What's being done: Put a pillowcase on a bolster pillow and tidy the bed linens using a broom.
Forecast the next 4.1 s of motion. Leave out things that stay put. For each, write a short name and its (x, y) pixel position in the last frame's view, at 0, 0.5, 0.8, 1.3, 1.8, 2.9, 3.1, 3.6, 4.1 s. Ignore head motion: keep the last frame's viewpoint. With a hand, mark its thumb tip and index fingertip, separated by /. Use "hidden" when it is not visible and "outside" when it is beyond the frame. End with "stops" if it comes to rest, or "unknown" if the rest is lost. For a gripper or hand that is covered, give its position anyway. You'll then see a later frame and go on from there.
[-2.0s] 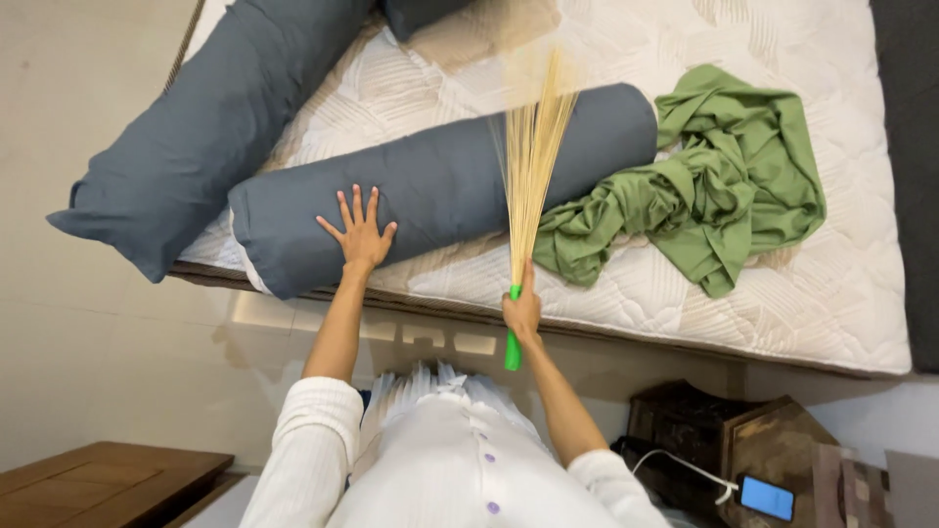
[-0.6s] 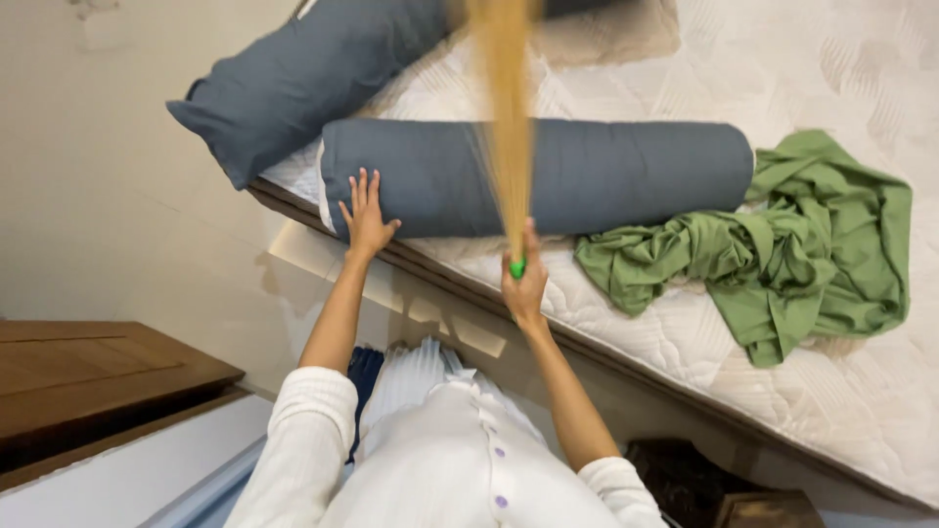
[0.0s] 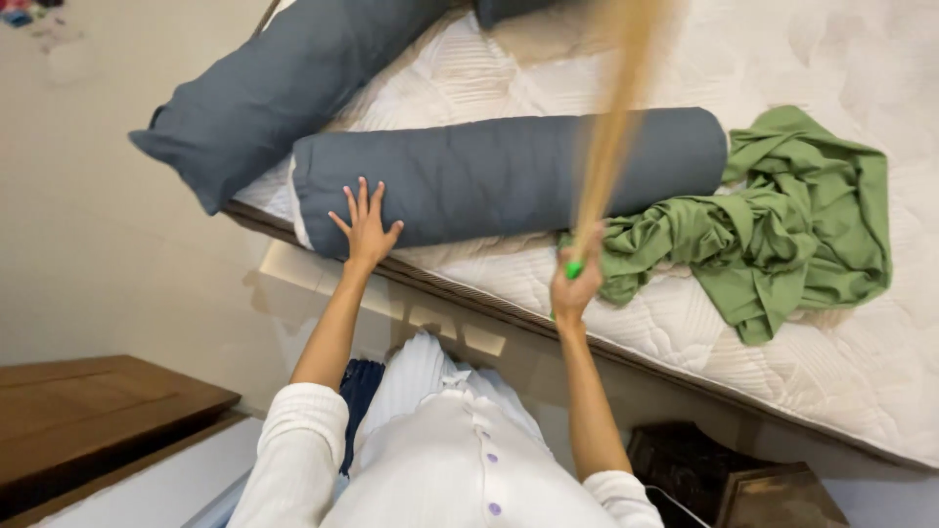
straw hand broom with green handle: (606, 154) (637, 192) (814, 286) (876, 321) (882, 240) (645, 201) (572, 172) (531, 238) (668, 239)
gray bolster pillow with exposed white end: (506, 176) (513, 199) (533, 216) (542, 218) (544, 186) (531, 172) (528, 167) (535, 168) (544, 162)
left hand: (401, 220)/(379, 178) (485, 212)/(470, 175) (528, 198)/(511, 166) (550, 197)/(516, 170) (576, 164)/(552, 157) (449, 206)/(425, 188) (428, 210)/(403, 194) (413, 228)/(367, 215) (400, 246)/(366, 226)
right hand: (554, 250)/(583, 219) (603, 306)/(635, 279) (677, 289)/(717, 297) (733, 279)/(739, 289) (740, 271)/(791, 280) (595, 283)/(617, 244) (590, 297)/(606, 265) (569, 316)/(590, 286) (564, 302)/(579, 287)

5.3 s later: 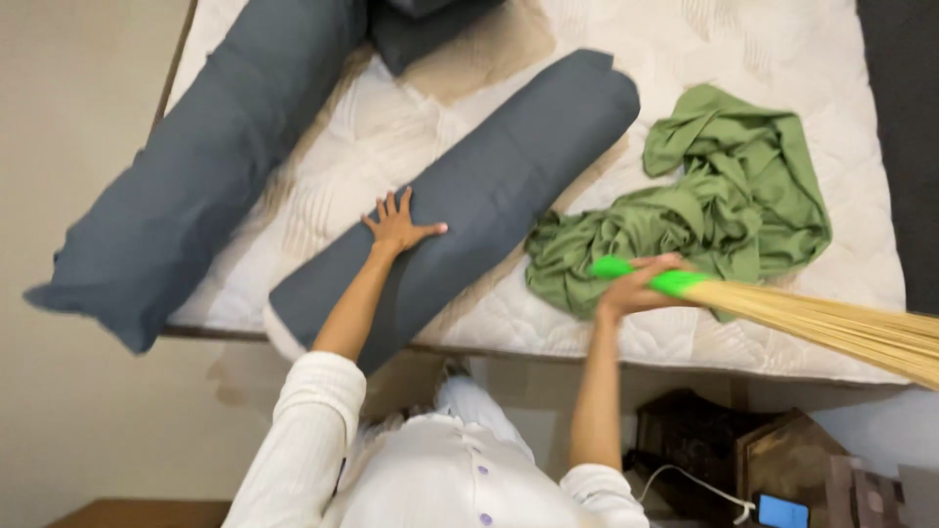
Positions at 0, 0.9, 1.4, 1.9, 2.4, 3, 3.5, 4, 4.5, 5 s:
straw hand broom with green handle: (792, 312) (802, 73) (825, 17) outside (801, 29) (549, 139) (408, 249) (433, 185) (708, 65) outside
gray bolster pillow with exposed white end: (462, 205) (577, 128) outside stops
dark gray rectangular pillow with open flap: outside outside outside outside (413, 125) (392, 146) (392, 146) (392, 146) (392, 146) (382, 123)
left hand: (445, 226)/(404, 185) (571, 61)/(562, 70) outside outside (345, 274)/(356, 262) (357, 320)/(365, 319) (348, 299)/(355, 291) (307, 266)/(303, 262) (365, 206)/(345, 191) (398, 202)/(369, 182)
right hand: (671, 255)/(670, 259) (654, 138)/(671, 135) (651, 137)/(671, 131) (608, 139)/(623, 128) (701, 62)/(733, 48) (562, 261)/(575, 257) (506, 328)/(506, 302) (496, 296)/(491, 277) (572, 84)/(567, 89) (551, 95)/(556, 99)

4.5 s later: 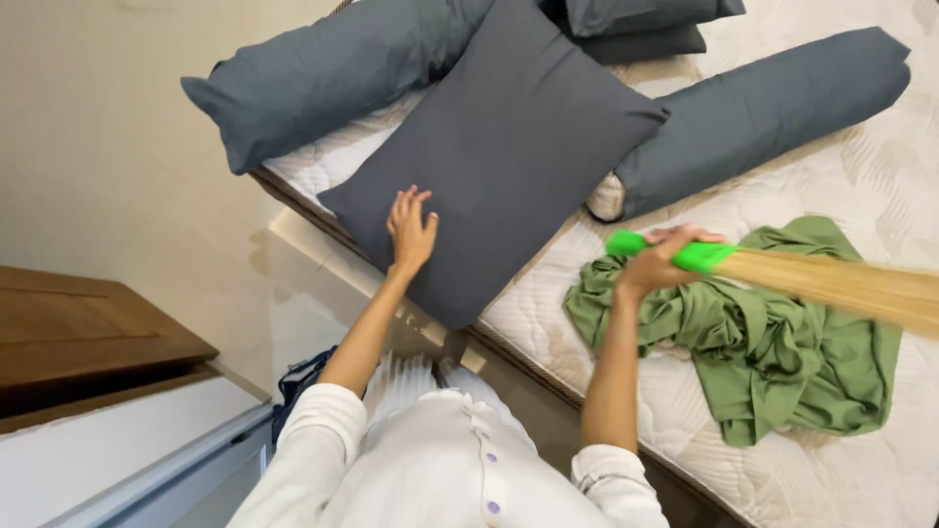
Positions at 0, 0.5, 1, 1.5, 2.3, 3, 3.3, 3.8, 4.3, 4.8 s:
straw hand broom with green handle: (814, 279) (743, 149) (538, 154) (476, 232) (504, 210) (686, 165) (673, 187) (671, 203) (883, 274) (497, 244)
dark gray rectangular pillow with open flap: (499, 164) (492, 156) (498, 141) (501, 155) (501, 155) (501, 151) (495, 162) (501, 147) (526, 119) (493, 177)
left hand: (432, 213)/(424, 191) (461, 226)/(448, 195) (447, 221)/(432, 192) (398, 266)/(375, 244) (401, 275)/(380, 248) (442, 187)/(425, 157) (436, 157)/(398, 130) (437, 161)/(410, 140) (448, 236)/(461, 217) (451, 278)/(442, 248)
right hand: (678, 221)/(671, 223) (649, 218)/(652, 224) (558, 274)/(565, 274) (512, 341)/(519, 325) (551, 321)/(563, 305) (608, 276)/(619, 276) (584, 280)/(597, 272) (595, 318)/(603, 321) (802, 228)/(830, 232) (519, 362)/(530, 341)

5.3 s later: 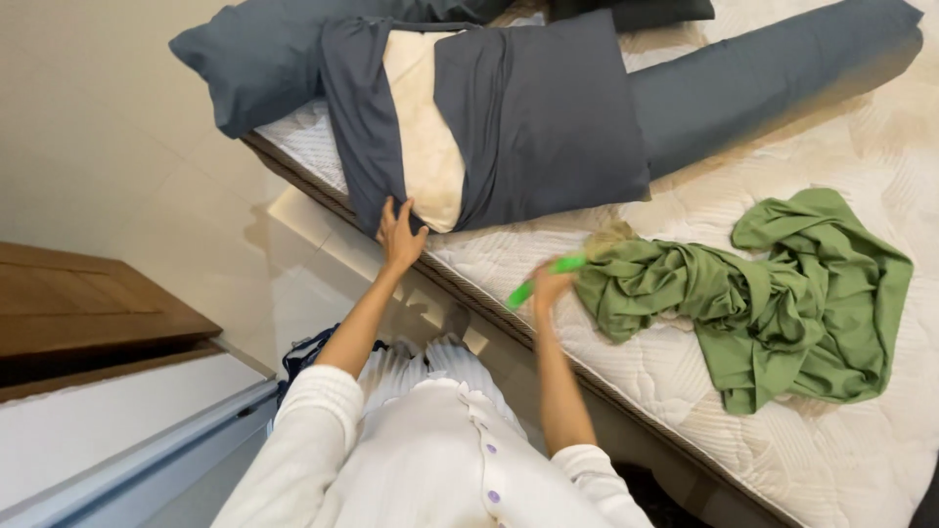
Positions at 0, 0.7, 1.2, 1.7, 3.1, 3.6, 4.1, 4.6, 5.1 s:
straw hand broom with green handle: (690, 213) (567, 158) (762, 177) (560, 162) (669, 196) (805, 186) (914, 309) (629, 173) (460, 215)
dark gray rectangular pillow with open flap: (491, 125) (499, 121) (499, 121) (502, 142) (506, 136) (545, 101) (552, 114) (475, 170) (463, 186)
left hand: (426, 227)/(408, 196) (427, 262)/(421, 245) (397, 245)/(388, 230) (455, 226)/(456, 204) (494, 105)/(475, 50) (525, 82)/(507, 49) (491, 189)/(502, 175) (432, 256)/(419, 231) (416, 261)/(401, 239)
right hand: (549, 259)/(561, 256) (489, 252)/(497, 242) (602, 197)/(600, 211) (574, 289)/(586, 281) (594, 301)/(612, 295) (637, 273)/(643, 279) (786, 262)/(795, 269) (613, 309)/(623, 300) (491, 330)/(503, 311)

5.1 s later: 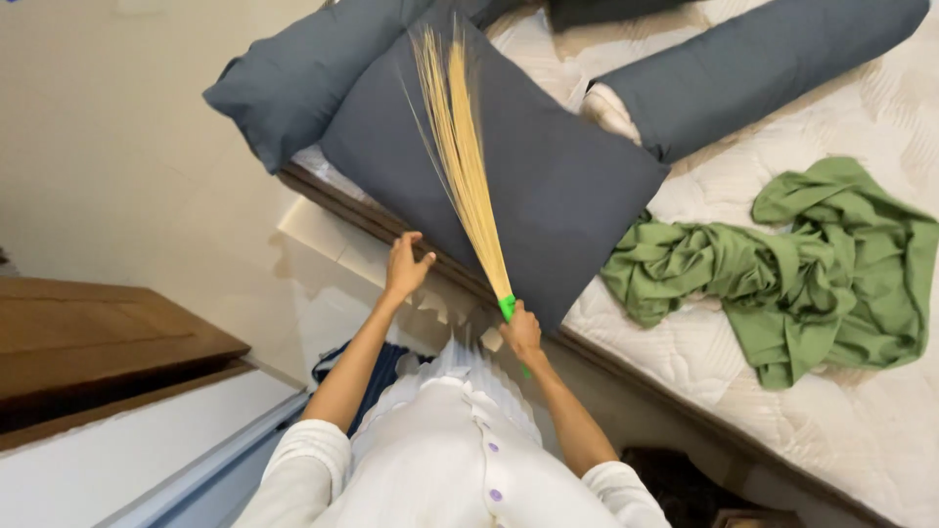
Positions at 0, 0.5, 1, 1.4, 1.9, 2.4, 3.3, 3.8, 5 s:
straw hand broom with green handle: (475, 205) (698, 275) (714, 265) (505, 249) (628, 268) (856, 302) (469, 218) (781, 256) (828, 265)
dark gray rectangular pillow with open flap: (496, 169) (496, 169) (496, 169) (496, 169) (496, 169) (487, 166) (518, 149) (518, 149) (501, 152)
left hand: (435, 254)/(419, 233) (367, 273)/(351, 256) (373, 268)/(360, 251) (413, 259)/(404, 239) (479, 256)/(485, 223) (473, 227)/(460, 190) (411, 223)/(382, 206) (405, 220)/(380, 200) (566, 129)/(565, 90)
right hand: (512, 319)/(523, 300) (544, 246)/(542, 257) (601, 279)/(607, 284) (507, 377)/(523, 366) (552, 382)/(575, 372) (690, 244)/(698, 250) (559, 313)/(562, 292) (631, 238)/(634, 242) (632, 350)/(640, 355)

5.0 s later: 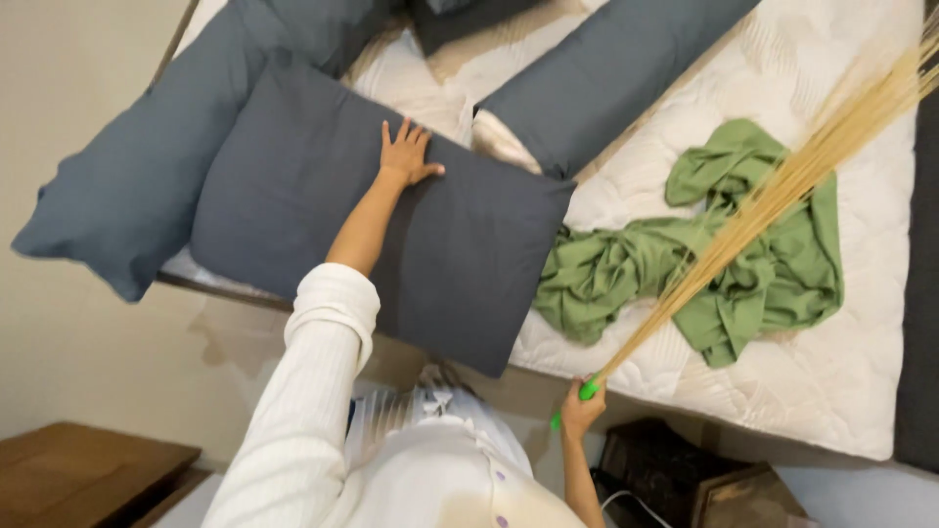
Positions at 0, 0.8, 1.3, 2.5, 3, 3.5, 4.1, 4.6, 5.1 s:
straw hand broom with green handle: (726, 242) (762, 193) (761, 373) (560, 368) (382, 261) (514, 262) (711, 228) (671, 243) (671, 243)
dark gray rectangular pillow with open flap: (381, 217) (381, 171) (407, 209) (426, 201) (426, 201) (426, 201) (432, 222) (427, 233) (722, 130)
left hand: (443, 167)/(429, 126) (423, 131)/(368, 131) (410, 334)/(405, 318) (313, 322)/(301, 312) (317, 320)/(306, 310) (407, 278)/(401, 262) (456, 175)/(436, 130) (440, 170)/(410, 136) unknown
right hand: (577, 374)/(586, 377) (652, 266)/(660, 271) (683, 289)/(722, 290) (493, 278)/(498, 287) (490, 343)/(498, 325) (510, 364)/(530, 347) (597, 263)/(638, 259) (548, 259)/(555, 243) (675, 269)/(734, 290)

